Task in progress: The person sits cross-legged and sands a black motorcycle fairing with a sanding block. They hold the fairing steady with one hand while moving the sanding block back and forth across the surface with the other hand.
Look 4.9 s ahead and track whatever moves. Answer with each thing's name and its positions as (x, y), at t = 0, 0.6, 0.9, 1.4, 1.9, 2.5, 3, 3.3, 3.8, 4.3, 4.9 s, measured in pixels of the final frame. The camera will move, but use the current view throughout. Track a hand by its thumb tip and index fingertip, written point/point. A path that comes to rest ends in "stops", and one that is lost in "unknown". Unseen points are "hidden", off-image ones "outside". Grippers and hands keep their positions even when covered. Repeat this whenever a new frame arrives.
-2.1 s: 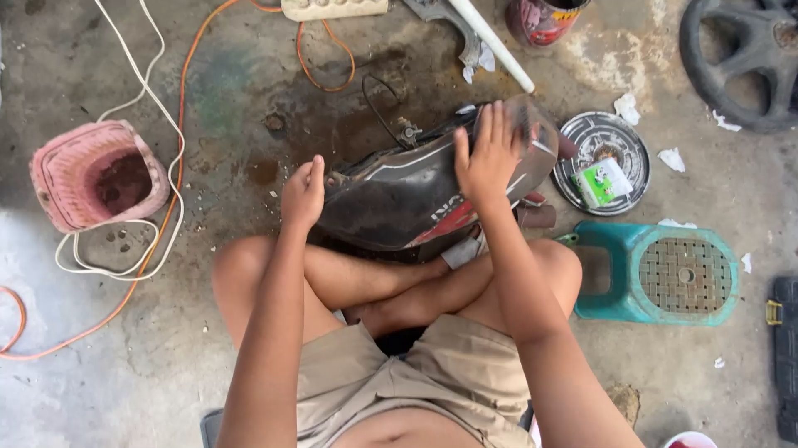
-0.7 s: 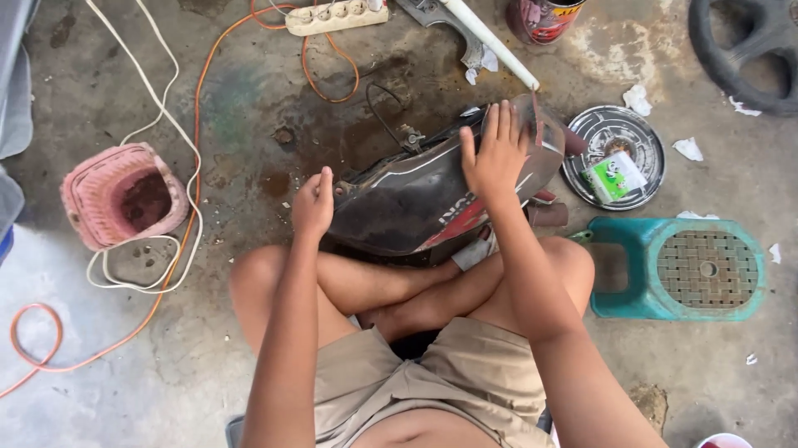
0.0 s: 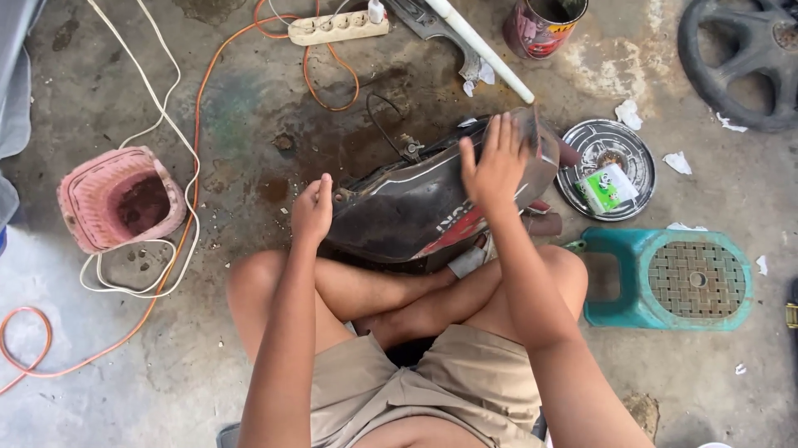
sandpaper sanding block: (512, 132) (502, 137) (490, 144) (504, 132) (465, 154) (500, 137) (470, 152) (480, 151) (481, 150) (499, 137) (502, 140)
right hand: (460, 141)/(497, 114) (453, 146)/(482, 120) (441, 159)/(474, 126) (450, 139)/(486, 115) (414, 191)/(446, 150) (448, 148)/(484, 120) (417, 187)/(454, 147) (433, 173)/(466, 140) (431, 171)/(461, 137) (446, 150)/(480, 123) (449, 149)/(481, 122)

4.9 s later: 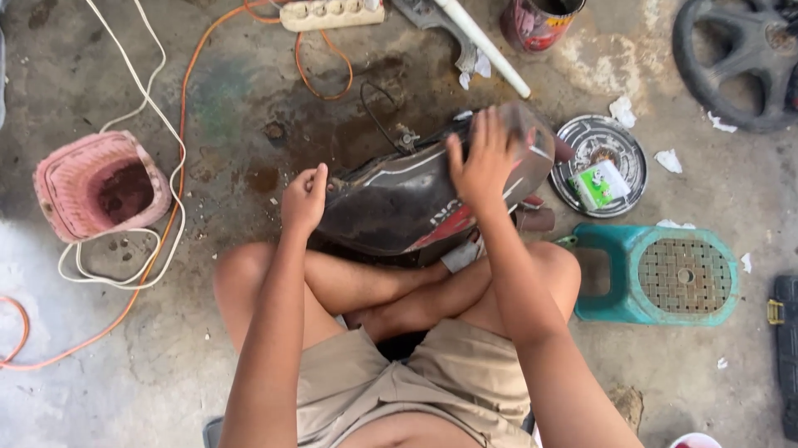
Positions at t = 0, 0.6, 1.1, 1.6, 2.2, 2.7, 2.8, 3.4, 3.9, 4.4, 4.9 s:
sandpaper sanding block: (500, 128) (468, 144) (502, 128) (470, 142) (490, 133) (479, 139) (508, 124) (475, 142) (510, 126) (482, 142) (501, 131)
right hand: (447, 136)/(480, 110) (416, 176)/(449, 136) (452, 138)/(486, 112) (417, 175)/(452, 136) (437, 147)/(472, 117) (430, 161)/(463, 125) (458, 128)/(491, 103) (426, 169)/(457, 133) (460, 128)/(495, 105) (431, 166)/(466, 132) (451, 136)/(481, 112)

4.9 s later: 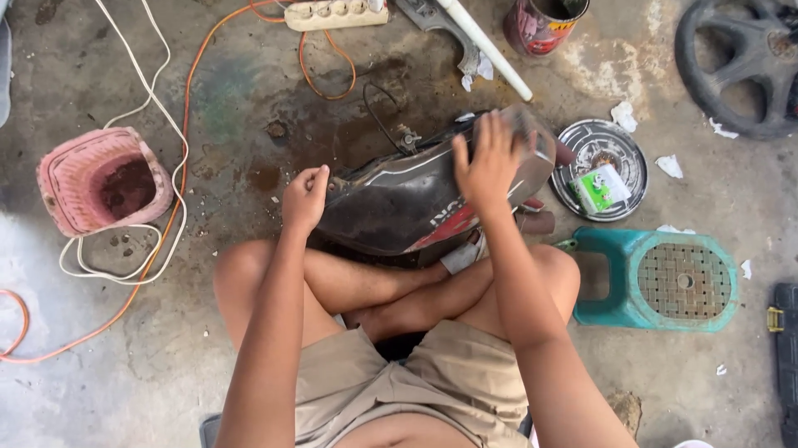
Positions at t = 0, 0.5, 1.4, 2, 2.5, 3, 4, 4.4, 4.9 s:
sandpaper sanding block: (503, 132) (487, 144) (511, 132) (493, 143) (511, 134) (485, 146) (479, 143) (495, 142) (501, 138)
right hand: (453, 137)/(483, 113) (436, 163)/(468, 133) (458, 143)/(490, 118) (444, 163)/(474, 131) (458, 142)/(493, 117) (437, 168)/(469, 136) (425, 171)/(459, 137) (443, 156)/(473, 130) (445, 153)/(483, 126)

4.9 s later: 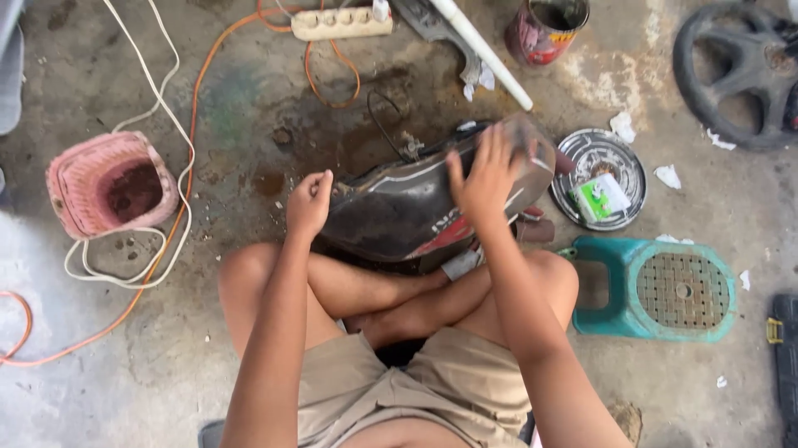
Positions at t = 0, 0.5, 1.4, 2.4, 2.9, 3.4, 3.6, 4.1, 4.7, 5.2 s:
black motorcycle fairing with red stripe: (436, 192) (433, 191) (435, 185) (424, 193) (421, 196) (416, 195) (419, 193) (422, 191) (420, 191) (427, 193)
sandpaper sanding block: (504, 141) (493, 142) (485, 145) (466, 156) (422, 174) (451, 160) (398, 181) (456, 156) (480, 145) (495, 144)
left hand: (329, 173)/(329, 180) (327, 171)/(325, 178) (324, 169)/(324, 177) (309, 173)/(309, 179) (312, 172)/(315, 178) (309, 170)/(312, 176) (315, 169)/(316, 174) (317, 169)/(316, 176) (318, 170)/(318, 177) (322, 173)/(321, 180)
right hand: (448, 154)/(486, 129) (435, 158)/(471, 128) (428, 165)/(470, 132) (417, 173)/(447, 143) (380, 209)/(401, 168) (408, 178)/(433, 145) (354, 223)/(373, 176) (415, 174)/(440, 143) (434, 163)/(459, 132) (441, 153)/(478, 128)

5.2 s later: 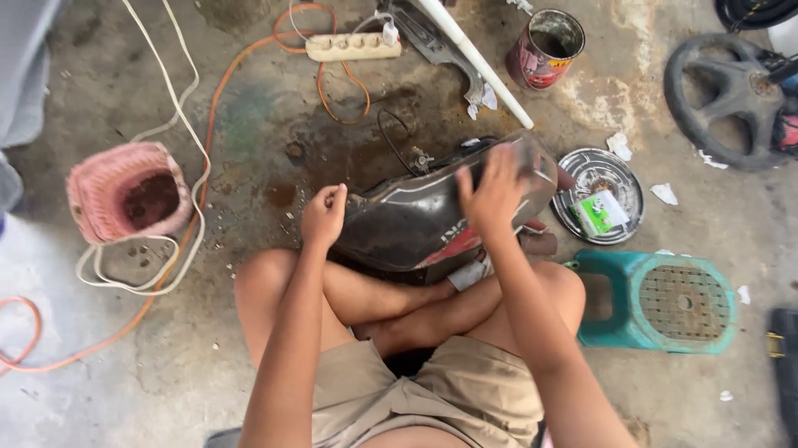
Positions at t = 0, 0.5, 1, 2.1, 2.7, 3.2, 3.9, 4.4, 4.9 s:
sandpaper sanding block: (510, 162) (497, 165) (498, 154) (475, 164) (454, 181) (498, 152) (509, 156) (479, 159) (525, 146)
right hand: (458, 170)/(494, 146) (452, 174)/(480, 149) (445, 167)/(483, 142) (428, 190)/(458, 155) (415, 225)/(432, 184) (445, 170)/(473, 144) (447, 166)/(487, 143) (428, 191)/(458, 156) (467, 147)/(503, 128)

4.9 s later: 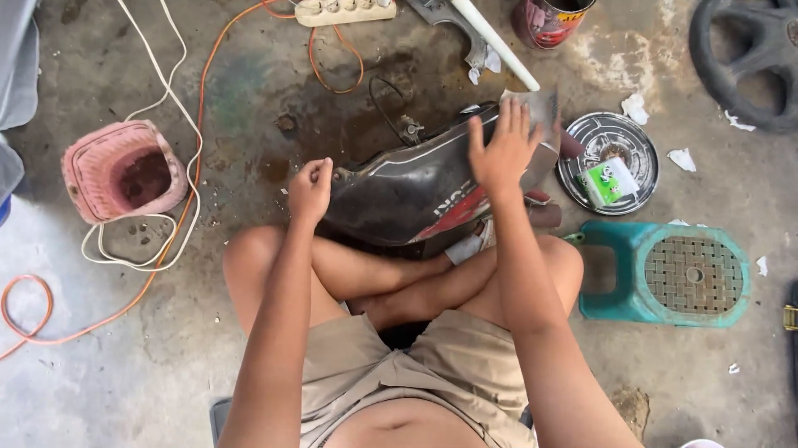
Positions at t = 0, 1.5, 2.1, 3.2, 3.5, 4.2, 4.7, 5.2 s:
black motorcycle fairing with red stripe: (438, 179) (439, 179) (439, 179) (438, 177) (439, 181) (452, 180) (460, 177) (464, 166)
sandpaper sanding block: (529, 116) (492, 128) (511, 120) (415, 168) (396, 167) (401, 163) (404, 158) (404, 142)
left hand: (329, 161)/(329, 168) (330, 163)/(329, 169) (328, 166)/(327, 170) (330, 159)/(333, 166) (335, 160)/(338, 166) (333, 164)/(329, 158) (365, 200)/(357, 162) (354, 193)/(356, 153)
right hand: (468, 120)/(505, 97) (439, 161)/(470, 126) (452, 140)/(485, 112) (367, 221)/(389, 170) (350, 228)/(368, 171) (370, 221)/(375, 167) (386, 208)/(378, 162) (395, 180)/(377, 148)

